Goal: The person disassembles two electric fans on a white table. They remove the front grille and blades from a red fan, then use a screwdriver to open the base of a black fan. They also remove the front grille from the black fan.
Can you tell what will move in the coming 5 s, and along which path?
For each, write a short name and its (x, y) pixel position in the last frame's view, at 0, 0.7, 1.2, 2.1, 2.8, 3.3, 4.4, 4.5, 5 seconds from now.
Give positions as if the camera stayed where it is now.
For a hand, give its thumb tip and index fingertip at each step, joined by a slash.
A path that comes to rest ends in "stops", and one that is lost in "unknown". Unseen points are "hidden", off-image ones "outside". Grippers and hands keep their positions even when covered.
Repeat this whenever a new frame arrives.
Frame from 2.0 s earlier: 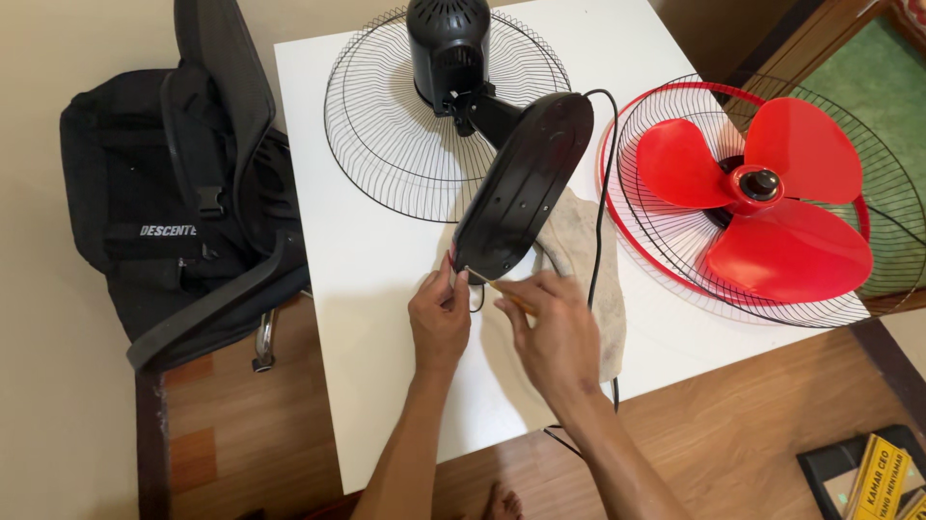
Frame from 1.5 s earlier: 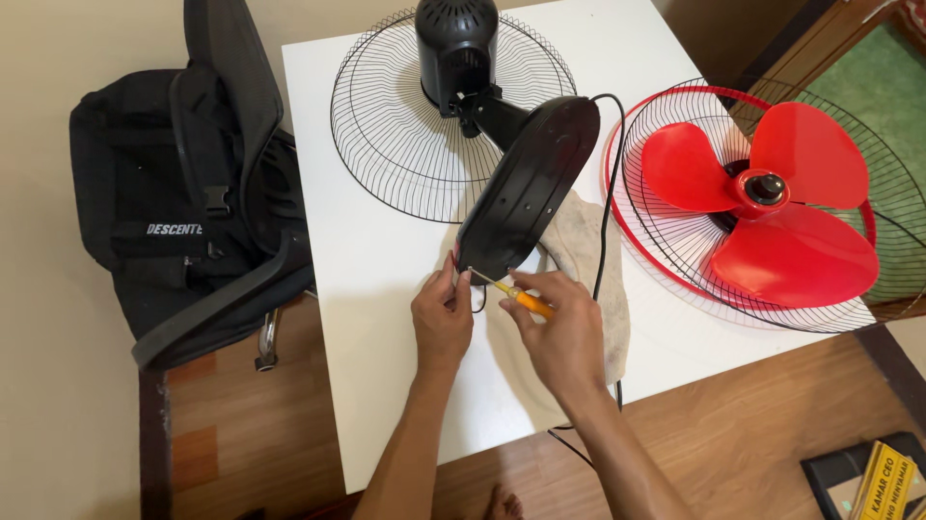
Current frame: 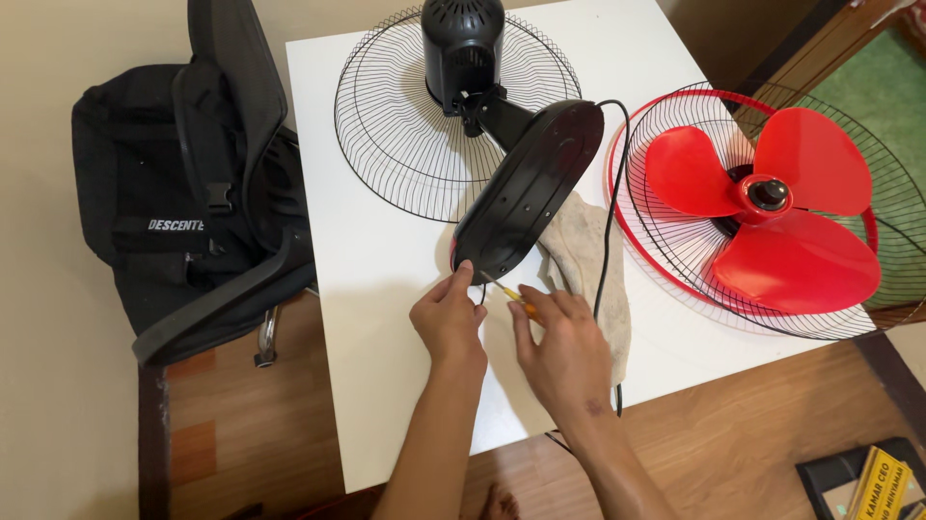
yellow screwdriver: (512, 296) (422, 334) (301, 483) outside (295, 506) (420, 450) (523, 306) stops
black oval base cover: (530, 194) (543, 169) (543, 169) (543, 169) (543, 169) (543, 169) (494, 178) stops
black fan body with rear grille: (486, 118) (504, 124) (504, 124) (504, 124) (504, 124) (504, 124) (457, 117) stops
small silver screw: (476, 270) (376, 362) hidden hidden outside stops
left hand: (468, 263)/(473, 276) (375, 353)/(388, 364) outside/(308, 494) outside outside (390, 463)/(384, 448) (486, 280)/(438, 262) stops
right hand: (516, 306)/(524, 290) (418, 340)/(422, 326) (299, 496)/(305, 468) outside (302, 515)/(307, 505) (412, 462)/(415, 419) (528, 309)/(528, 300) (525, 311)/(524, 301) (521, 313)/(519, 303)

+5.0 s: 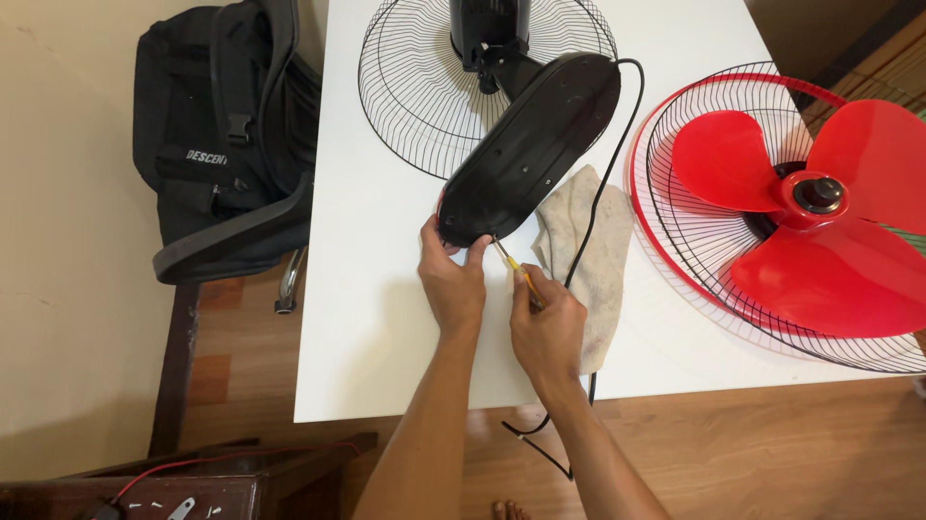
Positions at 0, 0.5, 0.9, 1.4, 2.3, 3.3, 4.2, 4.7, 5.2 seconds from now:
yellow screwdriver: (518, 269) (515, 266) (515, 265) (512, 257) (509, 254) (527, 258) (520, 271) (516, 266) (543, 254)
left hand: (489, 236)/(445, 213) (486, 235)/(441, 212) (489, 235)/(444, 213) (488, 235)/(445, 216) (487, 235)/(444, 215) (491, 236)/(448, 217) (476, 264)/(437, 246) (487, 288)/(479, 283) (502, 262)/(494, 258)
right hand: (520, 275)/(523, 267) (518, 274)/(520, 268) (524, 259)/(519, 279) (522, 254)/(519, 270) (512, 257)/(516, 248) (525, 244)/(534, 252) (514, 261)/(535, 254) (513, 278)/(526, 259) (539, 257)/(556, 259)

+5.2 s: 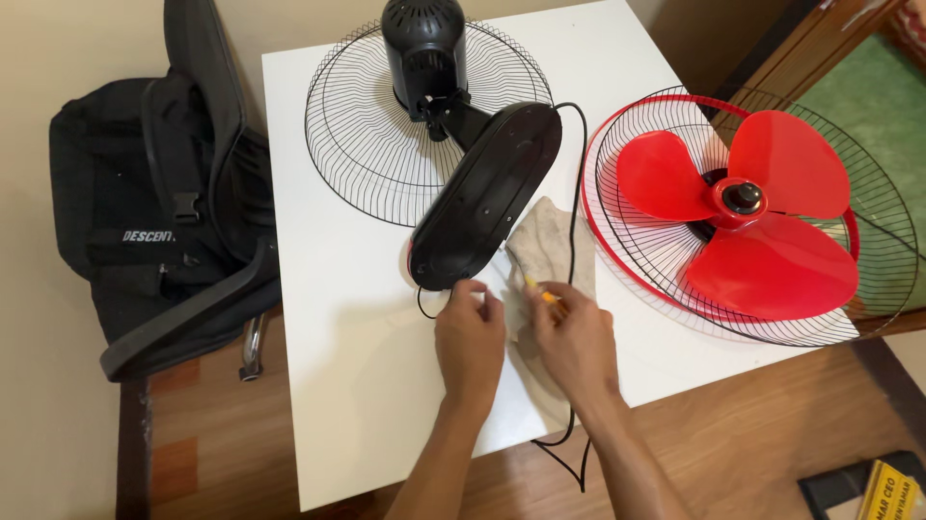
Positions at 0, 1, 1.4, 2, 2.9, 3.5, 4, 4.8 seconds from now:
yellow screwdriver: (532, 285) (542, 250) (543, 259) (536, 244) (537, 244) (535, 239) (536, 239) (544, 244)
black oval base cover: (486, 196) (507, 184) stops
left hand: (493, 298)/(484, 295) (514, 228)/(451, 197) stops
right hand: (530, 289)/(544, 287) (544, 253)/(548, 246) (556, 238)/(530, 269) (540, 261)/(544, 243) (545, 243)/(543, 270) (536, 247)/(549, 260) (539, 251)/(550, 260) (546, 250)/(548, 244)

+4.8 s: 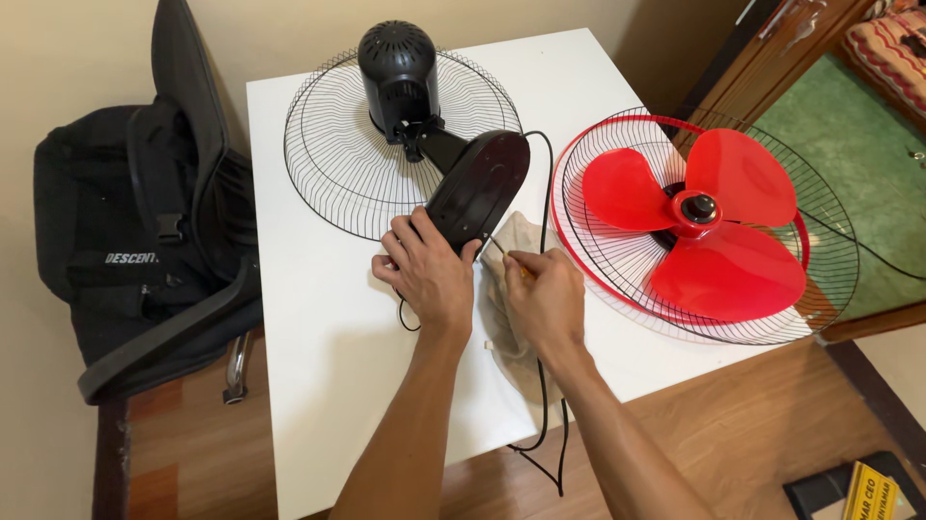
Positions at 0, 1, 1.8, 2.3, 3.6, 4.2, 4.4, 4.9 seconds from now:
yellow screwdriver: (506, 254) (505, 261) (520, 261) (520, 258) (509, 262) (522, 292) (527, 300) (576, 286)
black oval base cover: (473, 198) (474, 197) (470, 198) (472, 195) (455, 203) (456, 218) (457, 225) (484, 257)
black fan body with rear grille: (428, 147) (430, 146) (424, 146) (426, 145) (420, 146) (405, 138) stops
beige cloth: (506, 311) (506, 311) (506, 311) (506, 311) (506, 311) (506, 311) (506, 311) (553, 301)
left hand: (477, 242)/(419, 213) (479, 240)/(421, 213) (476, 241)/(416, 212) (477, 242)/(417, 209) (467, 245)/(475, 239) (481, 249)/(481, 244) (478, 283)/(475, 280) (486, 318)/(481, 315)
right hand: (508, 259)/(511, 254) (509, 247)/(500, 273) (508, 259)/(527, 232) (507, 254)/(529, 235) (497, 261)/(507, 247) (497, 302)/(520, 295) (527, 320)/(531, 293) (568, 296)/(581, 282)

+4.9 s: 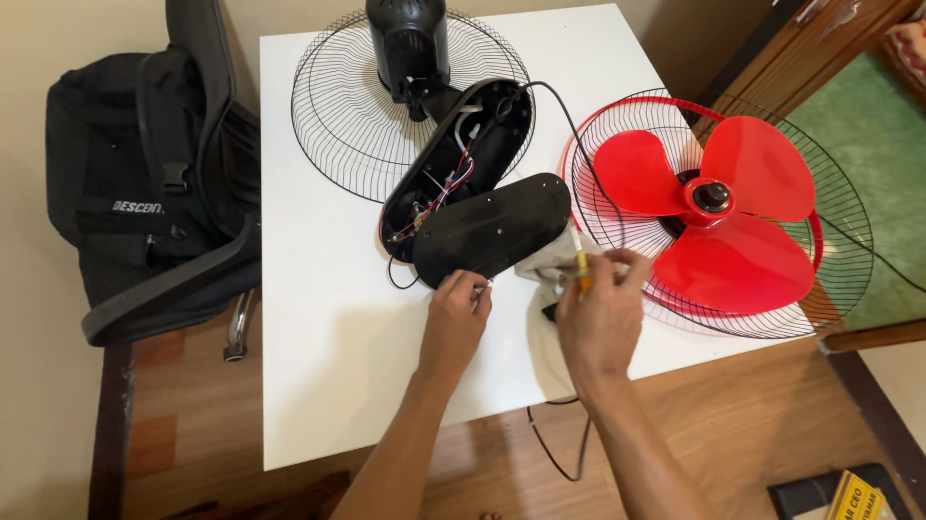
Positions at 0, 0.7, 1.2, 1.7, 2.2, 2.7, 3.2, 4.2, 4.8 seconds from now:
yellow screwdriver: (582, 266) (518, 232) (478, 220) (351, 393) (278, 494) outside outside (597, 247) (595, 212)
black oval base cover: (492, 231) (480, 234) (448, 293) (262, 448) outside outside outside hidden hidden
left hand: (489, 293)/(484, 289) (478, 302)/(476, 301) (410, 353)/(396, 357) outside outside outside outside (485, 359)/(487, 335) (601, 227)/(596, 211)
right hand: (573, 275)/(588, 262) (506, 252)/(524, 230) (487, 258)/(495, 229) (310, 429)/(352, 425) outside outside outside (568, 233)/(568, 275) (567, 222)/(580, 226)

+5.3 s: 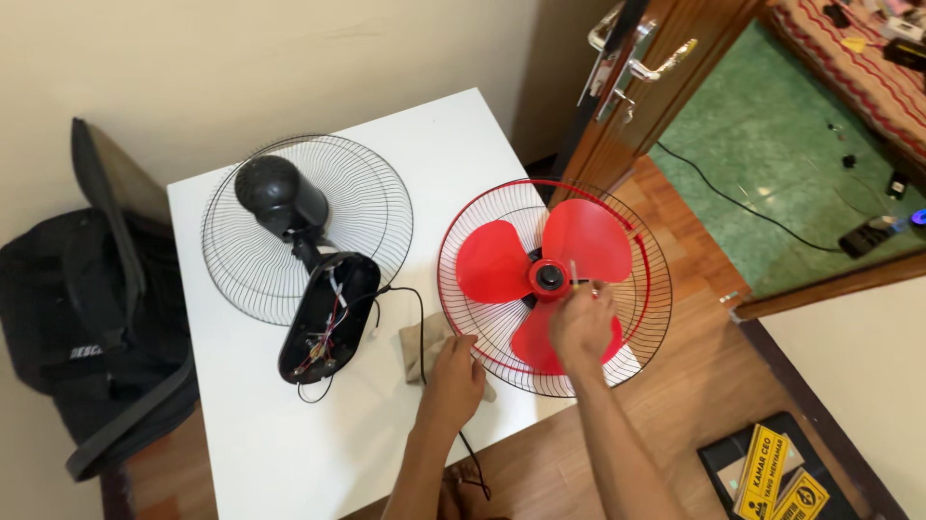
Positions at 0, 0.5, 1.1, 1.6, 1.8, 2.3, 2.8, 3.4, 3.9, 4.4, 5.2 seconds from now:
yellow screwdriver: (574, 277) (610, 302) (536, 182) (525, 193) (569, 233) (607, 252) (657, 228) (739, 230) (823, 233) (762, 250) (715, 255)
red fan blade: (548, 277) (559, 282) (479, 182) (473, 141) stops
black wire front grille: (554, 287) (554, 287) (554, 287) (554, 287) (554, 287) (554, 287) (560, 293) (594, 245) (654, 237) (604, 262) (578, 272)
black round grille cap: hidden hidden (553, 296) (553, 296) (558, 293) (562, 294) (523, 293) (541, 310) (515, 395) (572, 319) (577, 294)
left hand: (479, 362)/(476, 339) (508, 346)/(505, 327) (484, 292)/(480, 272) (515, 283)/(508, 268) (539, 294)/(525, 288) (538, 304)/(520, 303) (507, 314)/(500, 308) (518, 337)/(509, 328) (495, 417)/(486, 412) (539, 331)/(535, 321) (495, 358)/(492, 346)
right hand: (569, 297)/(578, 294) (589, 322)/(604, 326) (515, 196)/(527, 205) (513, 208)/(527, 209) (566, 250)/(578, 245) (592, 274)/(608, 273) (651, 239)/(658, 241) (718, 252)/(724, 249) (795, 257)/(800, 262) (739, 264)/(750, 270) (699, 272)/(704, 271)

